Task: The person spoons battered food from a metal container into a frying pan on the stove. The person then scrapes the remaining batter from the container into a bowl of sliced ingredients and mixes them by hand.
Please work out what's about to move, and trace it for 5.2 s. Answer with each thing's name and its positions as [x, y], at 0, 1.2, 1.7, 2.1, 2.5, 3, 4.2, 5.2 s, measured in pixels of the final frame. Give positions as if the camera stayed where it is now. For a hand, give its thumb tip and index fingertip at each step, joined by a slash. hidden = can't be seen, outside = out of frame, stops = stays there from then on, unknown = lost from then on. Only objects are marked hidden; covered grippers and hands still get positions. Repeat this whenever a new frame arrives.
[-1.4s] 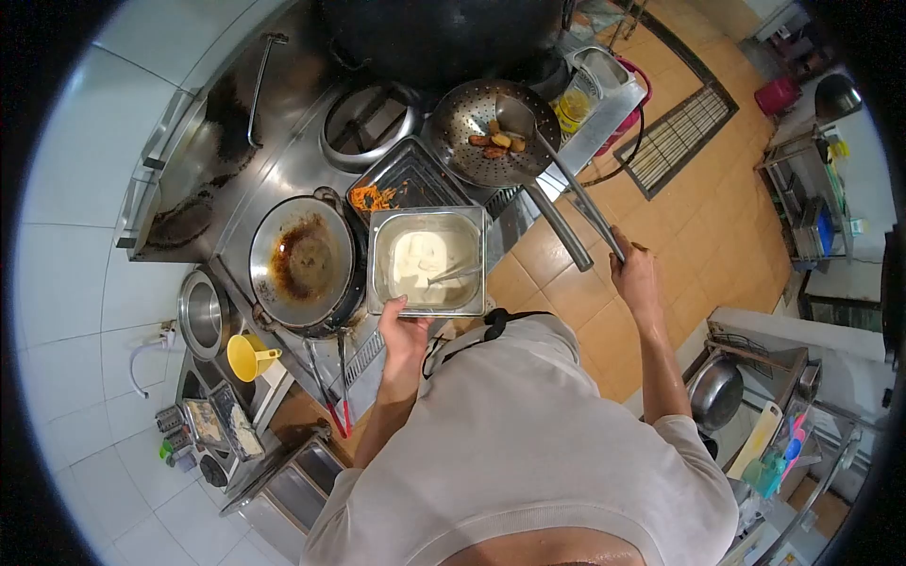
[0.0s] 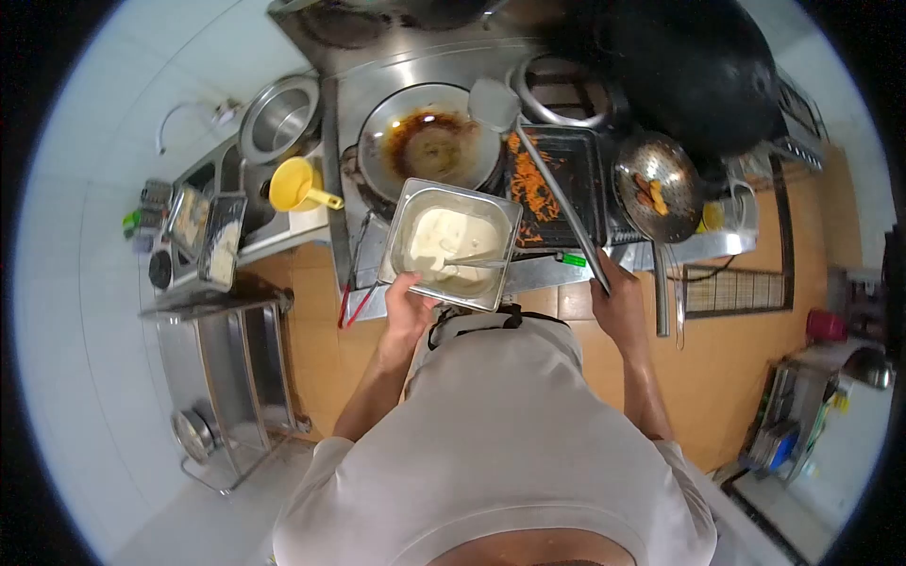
square steel batter container: [452, 245] [379, 284] [384, 274] [384, 277] [379, 278] [374, 280] [372, 277] [366, 216]
long metal wok spatula: [542, 170] [467, 176] [436, 184] stops
metal spoon: [474, 263] [405, 287] [408, 279] [372, 282] [372, 284] [367, 282] [397, 274] [454, 129]
left hand: [414, 272]/[430, 254] [361, 324]/[370, 302] [366, 311]/[378, 292] [362, 313]/[368, 290] [353, 315]/[363, 292] [349, 316]/[356, 291] [339, 311]/[359, 289] [335, 247]/[358, 230]
right hand: [600, 280]/[599, 250] [536, 241]/[532, 213] [423, 274]/[428, 255] [397, 269]/[395, 263] [398, 268]/[393, 264] [392, 263]/[387, 259] [398, 224]/[401, 226] [498, 98]/[487, 103]

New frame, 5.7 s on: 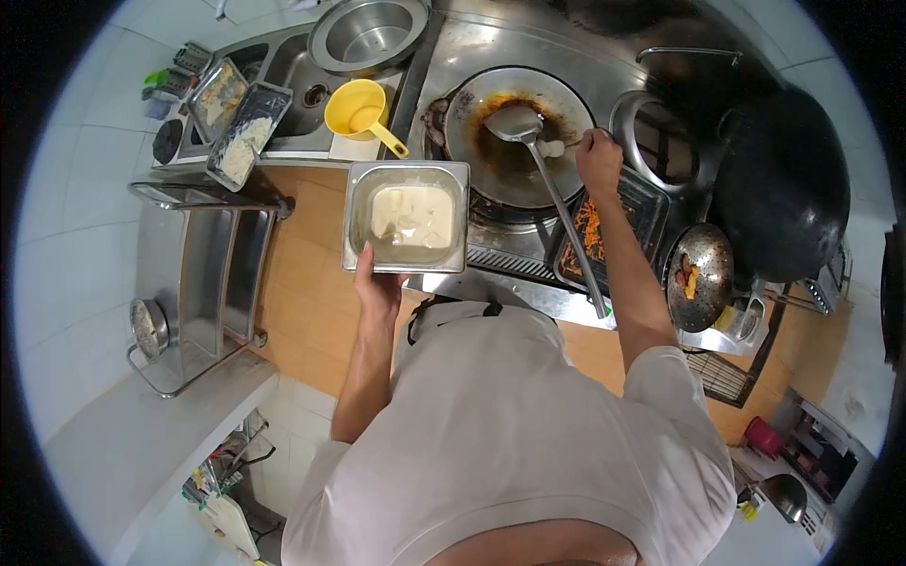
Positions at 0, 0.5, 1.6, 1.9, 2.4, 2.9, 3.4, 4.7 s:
square steel batter container: [406, 216] [403, 228] [476, 218] [462, 237] [448, 262] [435, 272] [428, 274] [414, 235]
metal spoon: [569, 144] [567, 141] [533, 204] [502, 240] [489, 271] [487, 272] [466, 289] [485, 216]
left hand: [364, 243]/[384, 226] [363, 257]/[382, 240] [428, 235]/[453, 223] [413, 255]/[441, 234] [395, 287]/[417, 260] [379, 302]/[403, 271] [371, 306]/[396, 270] [357, 253]/[390, 233]
right hand: [588, 133]/[589, 138] [582, 131]/[585, 135] [580, 201]/[574, 195] [542, 241]/[539, 233] [529, 244]/[523, 242] [534, 244]/[524, 246] [523, 290]/[514, 285] [554, 202]/[537, 205]

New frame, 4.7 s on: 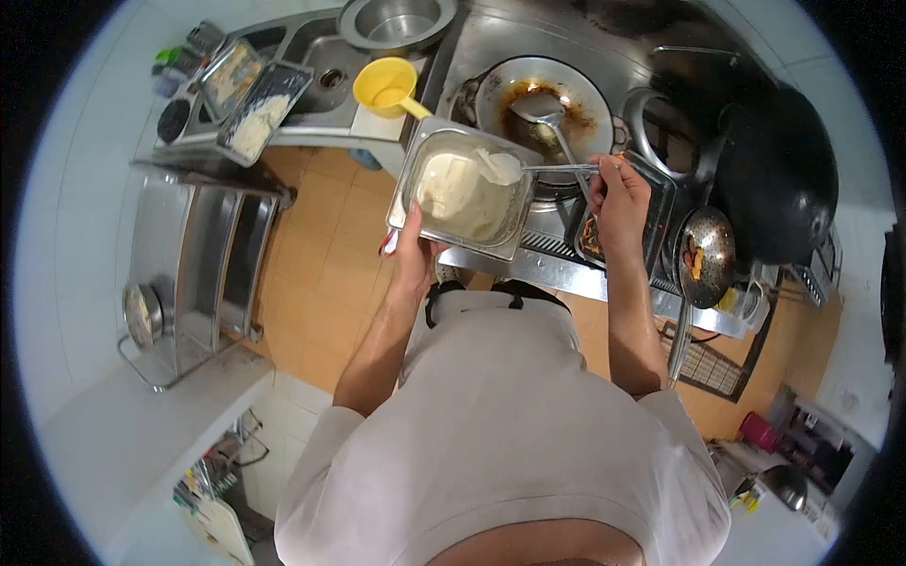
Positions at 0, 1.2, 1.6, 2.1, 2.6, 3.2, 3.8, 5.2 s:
square steel batter container: [466, 188] [445, 208] [460, 202] [487, 190] [488, 190] [479, 195] [486, 200] [493, 196]
metal spoon: [541, 168] [559, 131] [567, 145] [553, 164] [530, 167] [525, 175] [516, 180] [546, 180]
left hand: [411, 200]/[437, 190] [401, 232]/[420, 217] [419, 224]/[437, 211] [438, 209]/[457, 194] [442, 203]/[457, 193] [428, 212]/[441, 201] [434, 212]/[453, 200] [440, 207]/[459, 199]
right hand: [604, 158]/[589, 160] [573, 134]/[573, 133] [610, 153]/[598, 152] [587, 180]/[583, 168] [563, 171]/[560, 165] [569, 171]/[559, 172] [543, 192]/[537, 177] [585, 183]/[580, 177]

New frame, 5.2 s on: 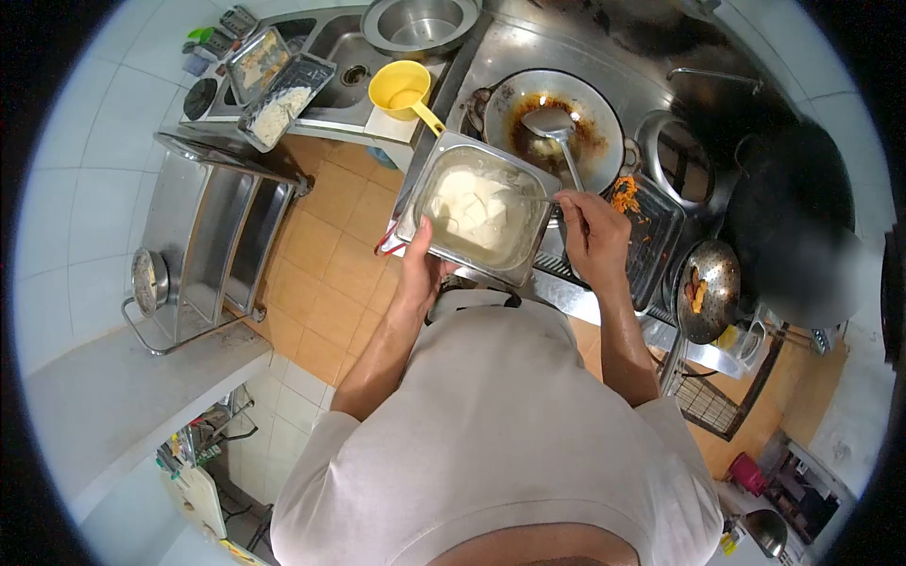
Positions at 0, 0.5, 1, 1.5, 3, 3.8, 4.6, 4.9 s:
square steel batter container: [478, 208] [479, 210] [407, 234] [299, 306] [340, 394] [341, 390] [337, 392] [337, 382]
metal spoon: [528, 197] [530, 203] [447, 215] [309, 275] [310, 400] [317, 396] [312, 397] [340, 367]
left hand: [421, 214]/[448, 208] [426, 215]/[449, 206] [356, 259]/[380, 241] [269, 347]/[289, 317] [325, 435]/[328, 400] [324, 428]/[331, 394] [320, 429]/[328, 397] [326, 423]/[332, 393]
right hand: [567, 203]/[564, 196] [569, 186]/[566, 184] [475, 173]/[472, 182] [320, 235]/[320, 241] [315, 386]/[315, 380] [319, 376]/[321, 369] [324, 385]/[319, 381] [343, 356]/[340, 351]

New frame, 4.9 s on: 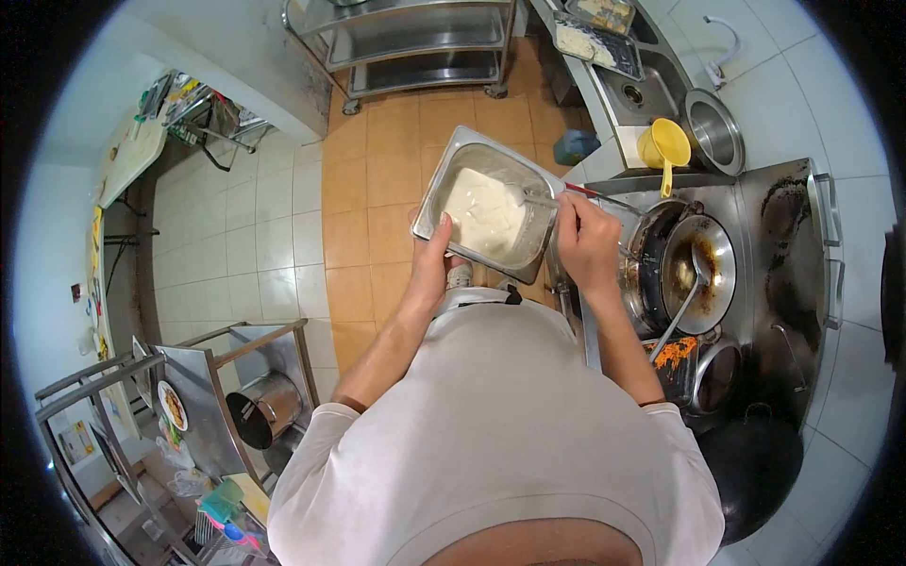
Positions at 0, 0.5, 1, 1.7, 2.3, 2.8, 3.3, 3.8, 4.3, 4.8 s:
square steel batter container: [488, 205] [484, 208] [480, 209] [483, 212] [483, 209] [481, 204] [483, 206] [482, 197] [478, 188] [482, 189]
metal spoon: [542, 201] [533, 200] [507, 198] [493, 202] [503, 193] [509, 219] [536, 205] [542, 197] [515, 194] [505, 177]
left hand: [437, 214]/[453, 206] [427, 214]/[453, 205] [418, 216]/[451, 205] [422, 219]/[453, 205] [424, 216]/[452, 202] [420, 211]/[450, 201] [423, 213]/[452, 203] [418, 208]/[450, 196] [419, 201]/[443, 187] [420, 210]/[440, 189]
right hand: [567, 201]/[562, 195] [577, 199]/[566, 198] [563, 201]/[554, 197] [531, 231]/[521, 218] [534, 210]/[529, 199] [557, 236]/[548, 226] [571, 216]/[568, 210] [592, 212]/[586, 205] [553, 212]/[550, 205] [546, 202]/[540, 189]

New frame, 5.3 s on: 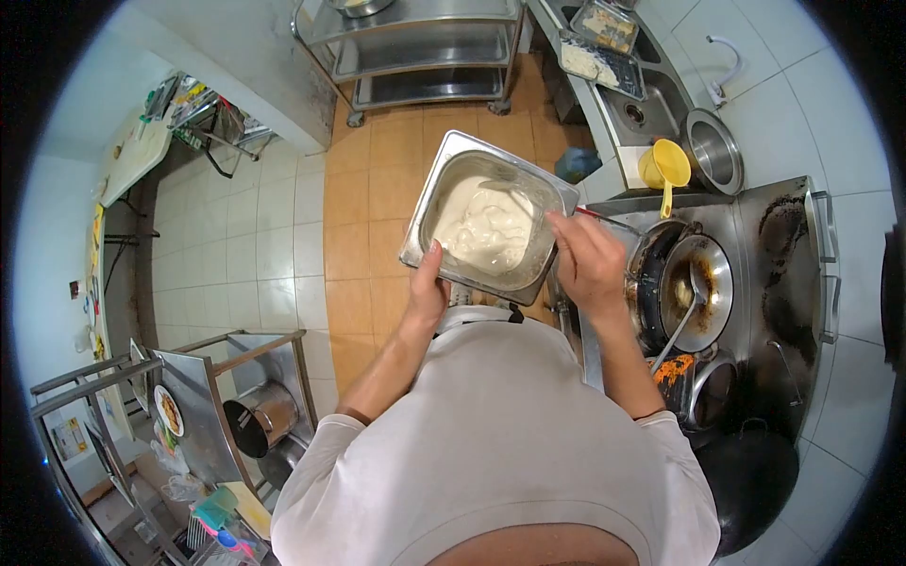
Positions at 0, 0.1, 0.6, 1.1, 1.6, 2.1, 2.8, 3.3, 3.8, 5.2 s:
square steel batter container: [488, 218] [488, 217] [488, 218] [487, 220] [486, 216] [486, 212] [496, 220] [496, 224] [483, 214] [554, 244]
metal spoon: [524, 198] [509, 221] [511, 214] [543, 201] [595, 178] [622, 170] [525, 200] [511, 209] [529, 244] [603, 277]
right hand: [560, 231]/[554, 220] [552, 242]/[547, 232] [557, 217]/[552, 211] [615, 207]/[600, 202] [699, 209]/[678, 196] [743, 238]/[725, 212] [560, 218]/[559, 208] [553, 221]/[548, 215] [581, 258]/[575, 251] [614, 310]/[616, 300]

